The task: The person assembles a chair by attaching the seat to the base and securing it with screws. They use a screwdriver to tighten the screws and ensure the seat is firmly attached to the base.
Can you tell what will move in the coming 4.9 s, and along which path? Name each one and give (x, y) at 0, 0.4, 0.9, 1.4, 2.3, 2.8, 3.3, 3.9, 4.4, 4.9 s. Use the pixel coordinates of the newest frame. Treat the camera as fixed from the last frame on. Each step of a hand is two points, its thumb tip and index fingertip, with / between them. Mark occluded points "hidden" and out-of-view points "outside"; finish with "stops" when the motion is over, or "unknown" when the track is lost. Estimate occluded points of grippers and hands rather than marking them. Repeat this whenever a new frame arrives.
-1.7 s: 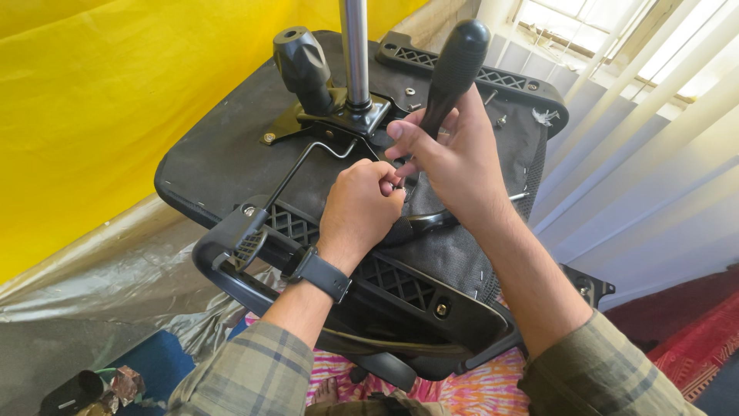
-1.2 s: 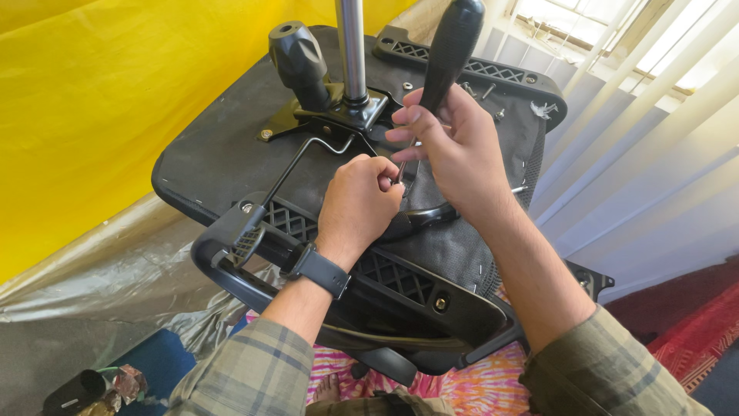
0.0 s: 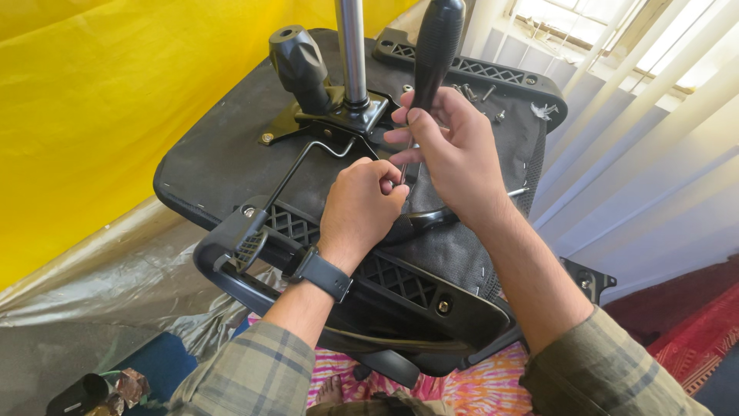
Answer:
large black-handled screwdriver: (428, 79) (447, 86) (446, 88) (439, 86) (435, 80) (439, 95) (421, 95) (411, 84) (409, 88) (419, 89)
right hand: (413, 111)/(408, 99) (413, 114)/(421, 93) (416, 118)/(428, 104) (428, 113)/(410, 99) (415, 113)/(428, 102) (419, 119)/(399, 111) (386, 131)/(398, 114) (402, 117)/(407, 113) (407, 115)/(390, 111) (399, 121)/(398, 104)

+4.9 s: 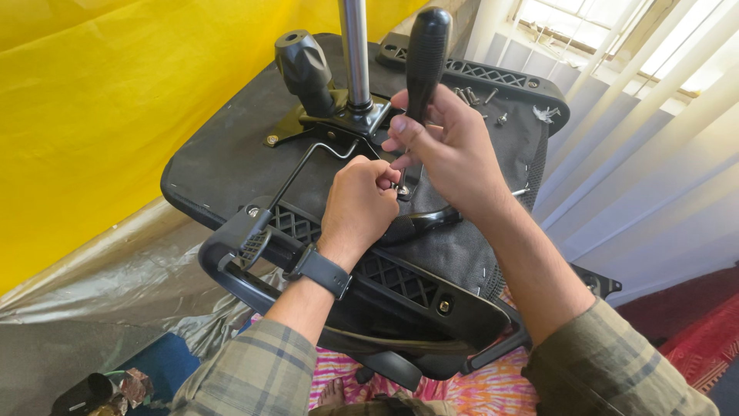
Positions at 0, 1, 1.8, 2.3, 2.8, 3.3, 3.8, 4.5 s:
large black-handled screwdriver: (420, 89) (424, 89) (425, 98) (429, 91) (420, 83) (452, 78) (436, 91) (424, 102)
left hand: (393, 189)/(394, 180) (400, 190)/(398, 182) (407, 186)/(399, 179) (410, 187)/(396, 181) (402, 185)/(398, 178) (388, 187)/(393, 183) (387, 187)/(392, 184) (394, 191)/(394, 183)
right hand: (400, 121)/(400, 104) (396, 126)/(409, 112) (396, 132)/(409, 115) (399, 122)/(410, 101) (406, 118)/(401, 107) (434, 102)/(427, 87) (421, 127)/(402, 103) (391, 146)/(406, 106)

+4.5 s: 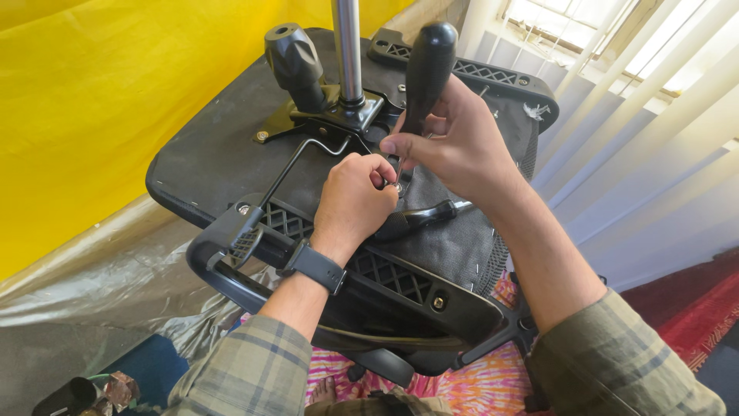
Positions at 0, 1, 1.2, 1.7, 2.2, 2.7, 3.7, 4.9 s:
large black-handled screwdriver: (420, 99) (439, 87) (431, 99) (423, 96) (435, 98) (424, 97) (419, 90) (402, 88)
right hand: (388, 143)/(403, 103) (421, 124)/(409, 94) (419, 133)/(400, 103) (410, 135)/(400, 107) (399, 137)/(417, 95) (403, 112)/(395, 112) (403, 125)/(401, 94) (388, 127)/(398, 94)

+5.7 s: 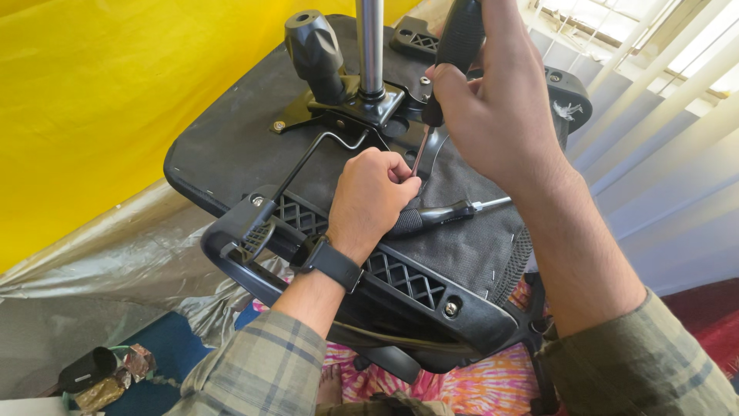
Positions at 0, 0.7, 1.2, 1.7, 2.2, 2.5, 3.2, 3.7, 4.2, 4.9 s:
right hand: (443, 63)/outside (444, 67)/outside (445, 68)/outside (447, 71)/outside (446, 72)/outside (445, 71)/outside (448, 71)/outside (446, 71)/outside (451, 62)/outside (455, 52)/outside

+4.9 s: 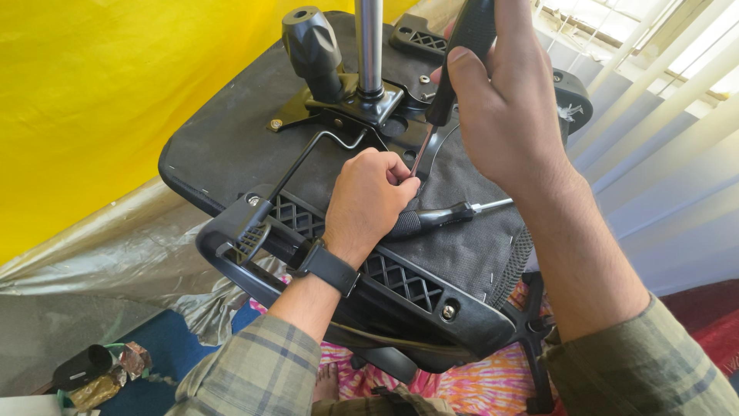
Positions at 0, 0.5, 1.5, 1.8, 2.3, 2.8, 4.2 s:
large black-handled screwdriver: (454, 69) (444, 76) (430, 68) (429, 69) (430, 68) (430, 68) (441, 71)
right hand: (458, 50)/outside (416, 62)/outside (423, 44)/outside (419, 44)/outside (418, 44)/outside (417, 42)/outside (400, 50)/(447, 15)

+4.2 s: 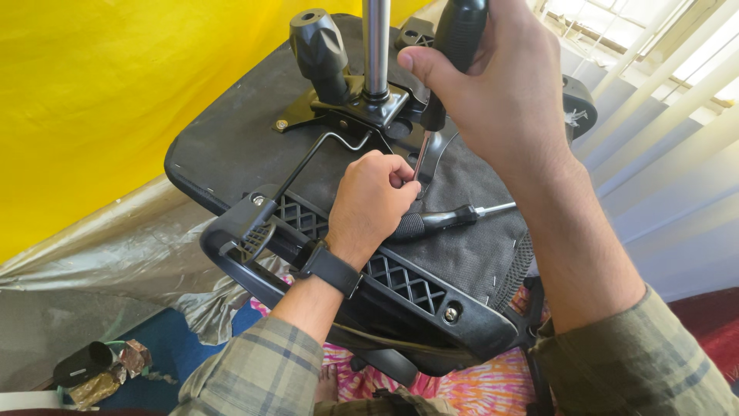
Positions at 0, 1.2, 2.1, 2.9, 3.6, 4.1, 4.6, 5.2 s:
large black-handled screwdriver: (446, 76) (438, 76) (437, 79) (471, 91) (457, 94) (443, 92) (443, 86) (441, 81)
left hand: (419, 184)/(411, 177) (419, 184)/(411, 174) (419, 186)/(411, 178) (401, 186)/(406, 181) (402, 184)/(408, 181) (404, 182)/(410, 179) (415, 188)/(409, 180) (417, 186)/(410, 183)
right hand: (405, 55)/(452, 21) (404, 56)/outside (422, 62)/outside (459, 85)/(476, 5) (444, 103)/(448, 35) (424, 106)/(419, 43) (415, 84)/(440, 15) (417, 74)/outside

